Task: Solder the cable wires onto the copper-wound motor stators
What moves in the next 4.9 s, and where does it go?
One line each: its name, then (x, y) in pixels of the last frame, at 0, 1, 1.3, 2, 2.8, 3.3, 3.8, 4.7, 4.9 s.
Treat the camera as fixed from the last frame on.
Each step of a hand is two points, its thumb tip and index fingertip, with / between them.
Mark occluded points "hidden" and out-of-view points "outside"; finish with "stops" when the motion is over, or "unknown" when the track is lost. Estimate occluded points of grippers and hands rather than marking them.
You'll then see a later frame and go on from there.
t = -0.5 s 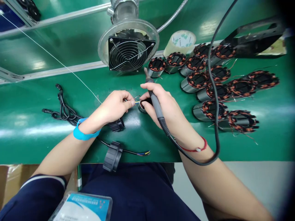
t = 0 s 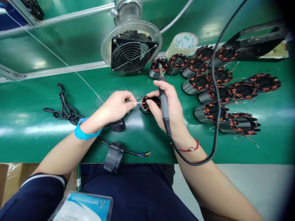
grey soldering iron: (164, 103) (167, 119) (195, 140) (196, 141) (160, 109) (155, 110) (162, 111) (162, 107) (185, 128)
thin silver solder wire: (62, 61) (62, 61) (62, 61) (62, 61) (62, 61) (62, 61) (78, 49) (68, 61) (68, 62)
right hand: (149, 101)/(152, 83) (153, 112)/(153, 97) (168, 127)/(171, 117) (169, 128)/(173, 116) (148, 107)/(148, 91) (143, 109)/(142, 93) (144, 109)/(151, 89) (149, 105)/(151, 89) (165, 114)/(168, 99)

